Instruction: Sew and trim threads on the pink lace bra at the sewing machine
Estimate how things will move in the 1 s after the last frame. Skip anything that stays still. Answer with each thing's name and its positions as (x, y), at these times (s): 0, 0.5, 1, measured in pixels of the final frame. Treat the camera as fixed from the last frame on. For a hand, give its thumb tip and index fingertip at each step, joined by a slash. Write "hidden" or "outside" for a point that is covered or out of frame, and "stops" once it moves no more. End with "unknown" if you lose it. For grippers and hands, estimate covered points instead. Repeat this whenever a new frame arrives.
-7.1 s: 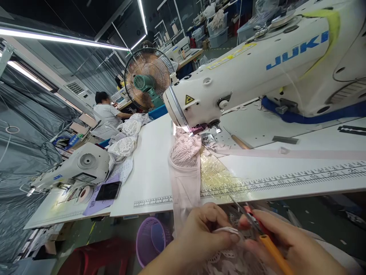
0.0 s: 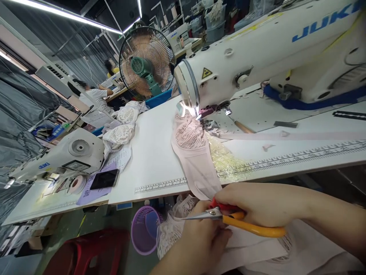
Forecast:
scissors with red and orange handles: (223, 216) (208, 196) (204, 198)
pink lace bra: (246, 251) (238, 238) (236, 236)
left hand: (229, 233)/(229, 225) (214, 217)/(202, 221) (220, 213)/(205, 220)
right hand: (238, 217)/(240, 217) (222, 202)/(227, 196) (219, 202)/(222, 197)

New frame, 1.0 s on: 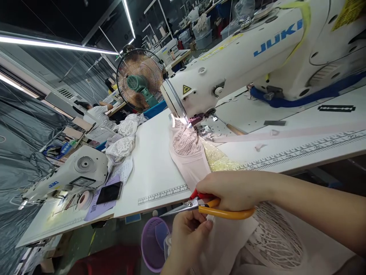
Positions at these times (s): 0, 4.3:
scissors with red and orange handles: (200, 205) (274, 256)
pink lace bra: (234, 243) (244, 274)
left hand: (215, 220)/(205, 228) (230, 260)/(227, 261)
right hand: (215, 208)/(217, 203) (276, 266)/(284, 271)

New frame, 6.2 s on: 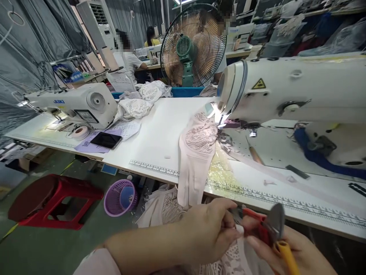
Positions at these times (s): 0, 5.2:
pink lace bra: (234, 258) (199, 247)
left hand: (236, 236)/(236, 206) (156, 197)/(148, 198)

